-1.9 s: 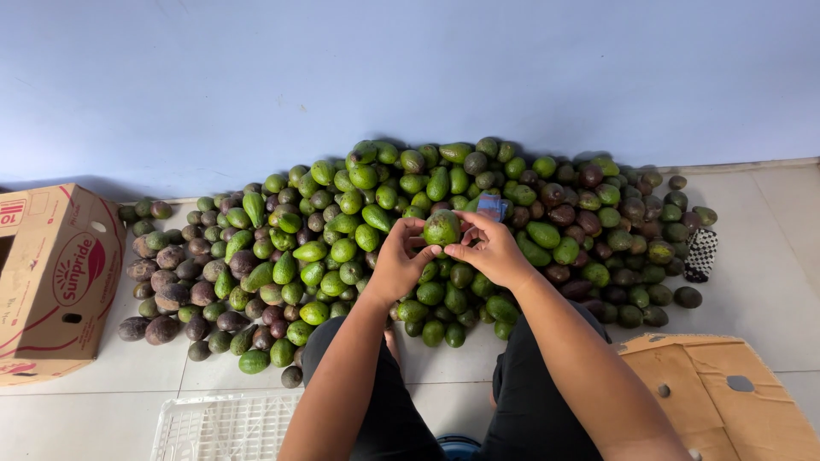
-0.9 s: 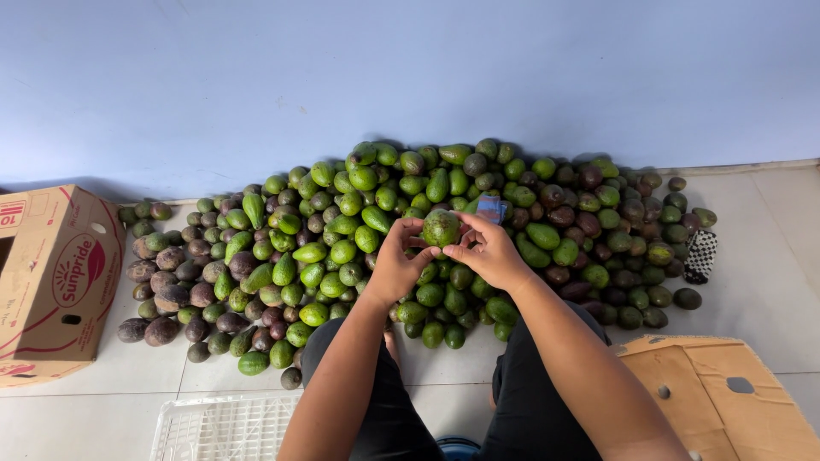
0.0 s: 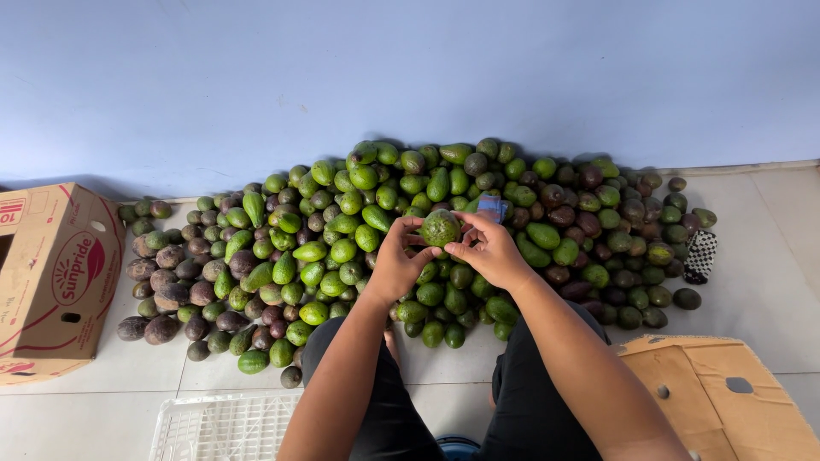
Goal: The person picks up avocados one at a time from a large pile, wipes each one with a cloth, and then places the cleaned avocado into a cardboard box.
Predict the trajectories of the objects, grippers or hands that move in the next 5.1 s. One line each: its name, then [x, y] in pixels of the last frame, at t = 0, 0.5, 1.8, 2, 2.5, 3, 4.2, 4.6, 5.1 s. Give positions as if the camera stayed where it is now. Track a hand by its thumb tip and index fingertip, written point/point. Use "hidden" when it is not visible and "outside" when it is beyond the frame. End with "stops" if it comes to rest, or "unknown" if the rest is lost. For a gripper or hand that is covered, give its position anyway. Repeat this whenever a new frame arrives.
round green avocado: [441, 229] [441, 226] [447, 235] [455, 236] [647, 292] outside outside hidden hidden
left hand: [439, 247]/[423, 221] [423, 239]/[418, 224] [441, 251]/[428, 234] [435, 242]/[429, 233] [422, 238]/[419, 232] [438, 259]/[440, 251] [416, 237]/[419, 235] [398, 239]/[401, 237] [412, 217]/[408, 210]
right hand: [450, 244]/[454, 213] [457, 234]/[459, 216] [443, 256]/[450, 216] [450, 254]/[459, 217] [619, 300]/[644, 281] outside [605, 259]/[616, 241] [518, 197]/[519, 186] [499, 209]/[500, 205]

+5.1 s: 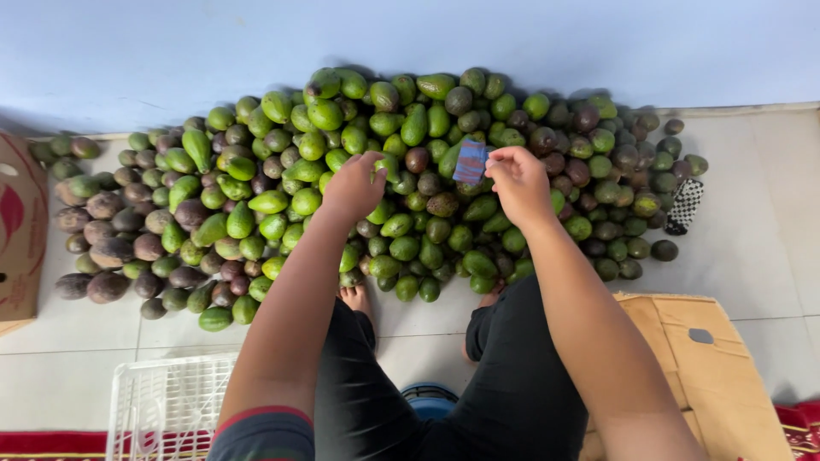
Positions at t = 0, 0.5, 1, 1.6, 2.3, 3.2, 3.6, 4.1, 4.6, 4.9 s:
pear-shaped green avocado: [395, 146] [395, 146] [395, 146] [384, 123] [346, 157] [374, 123] [374, 134] [393, 166] [425, 194] [428, 195]
blue striped cloth: [470, 161] [470, 161] [470, 161] [470, 161] [470, 161] [475, 164] [482, 157] [470, 165] [447, 177] [446, 171]
left hand: [386, 170]/[382, 160] [389, 184]/[396, 158] [390, 180]/[392, 155] [398, 141]/[372, 108] [352, 160]/[333, 151] [381, 127]/[363, 117] [381, 137]/[364, 127] [400, 171]/[381, 149] [430, 202]/[415, 167] [438, 215]/[418, 174]
right hand: [488, 163]/[489, 157] [486, 160]/[484, 158] [478, 160]/[477, 158] [478, 163]/[480, 159] [477, 154]/[483, 150] [474, 161]/[501, 154] [477, 154]/[486, 147] [469, 138]/[463, 129] [457, 154]/[445, 140] [456, 169]/[441, 151]

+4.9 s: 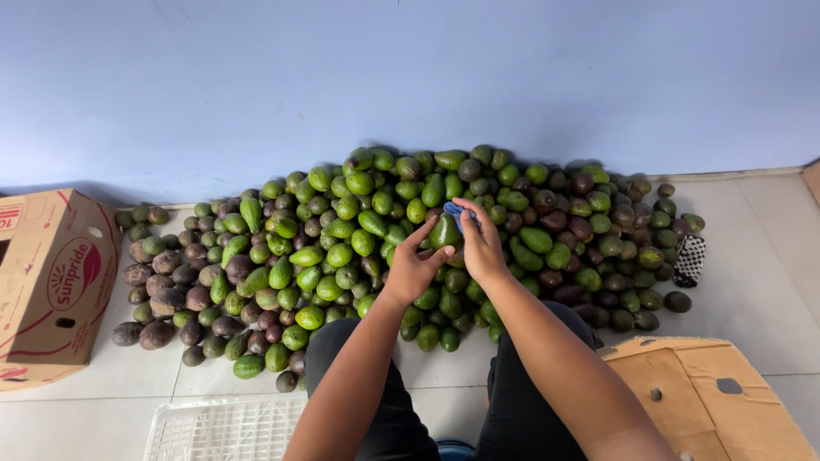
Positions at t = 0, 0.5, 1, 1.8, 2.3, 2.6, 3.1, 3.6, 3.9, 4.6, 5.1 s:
left hand: [453, 246]/[436, 216] [450, 243]/[430, 219] [456, 258]/[443, 226] [444, 247]/[438, 221] [448, 243]/[426, 220] [444, 245]/[435, 216] [455, 251]/[436, 219] [445, 250]/[432, 220] [450, 258]/[439, 228] [449, 254]/[438, 224] [441, 241]/[419, 214]

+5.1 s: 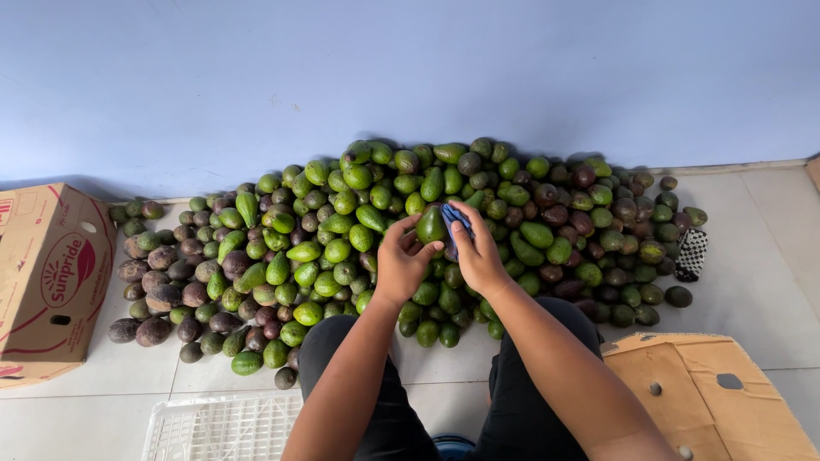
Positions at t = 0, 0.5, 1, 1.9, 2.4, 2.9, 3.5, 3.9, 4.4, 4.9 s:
pear-shaped green avocado: [432, 225] [449, 238] [446, 234] [450, 239] [430, 229] [449, 240] [436, 229] [446, 240] [439, 232] [440, 237]
left hand: [441, 238]/[419, 210] [453, 255]/[439, 222] [448, 250]/[436, 222] [446, 253]/[438, 218] [441, 242]/[420, 218] [450, 255]/[437, 222] [441, 244]/[425, 220] [452, 255]/[439, 225] [444, 248]/[428, 221] [451, 252]/[430, 220]

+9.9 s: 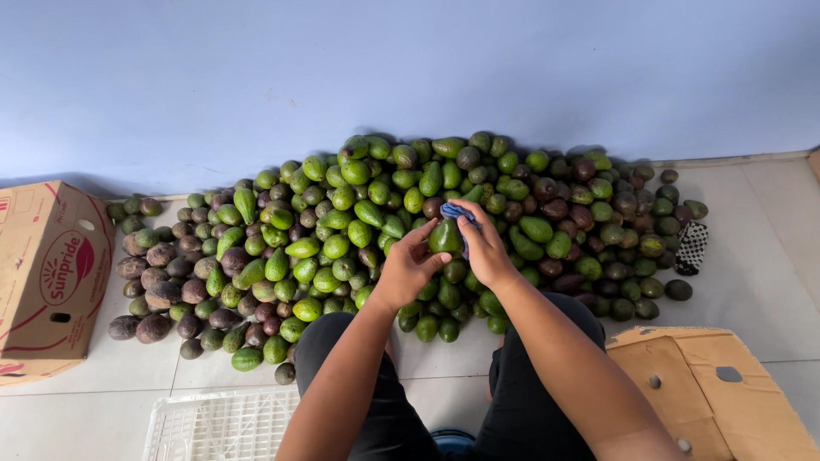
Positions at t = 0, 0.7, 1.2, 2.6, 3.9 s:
pear-shaped green avocado: [445, 237] [447, 236] [433, 225] [440, 233] [429, 227]
left hand: [449, 255]/[435, 219] [442, 249]/[436, 217] [439, 242]/[419, 215] [448, 250]/[430, 217] [439, 241]/[420, 213]
right hand: [464, 217]/[451, 201] [466, 214]/[454, 198] [458, 219]/[448, 198] [460, 218]/[447, 201] [441, 234]/[449, 197]

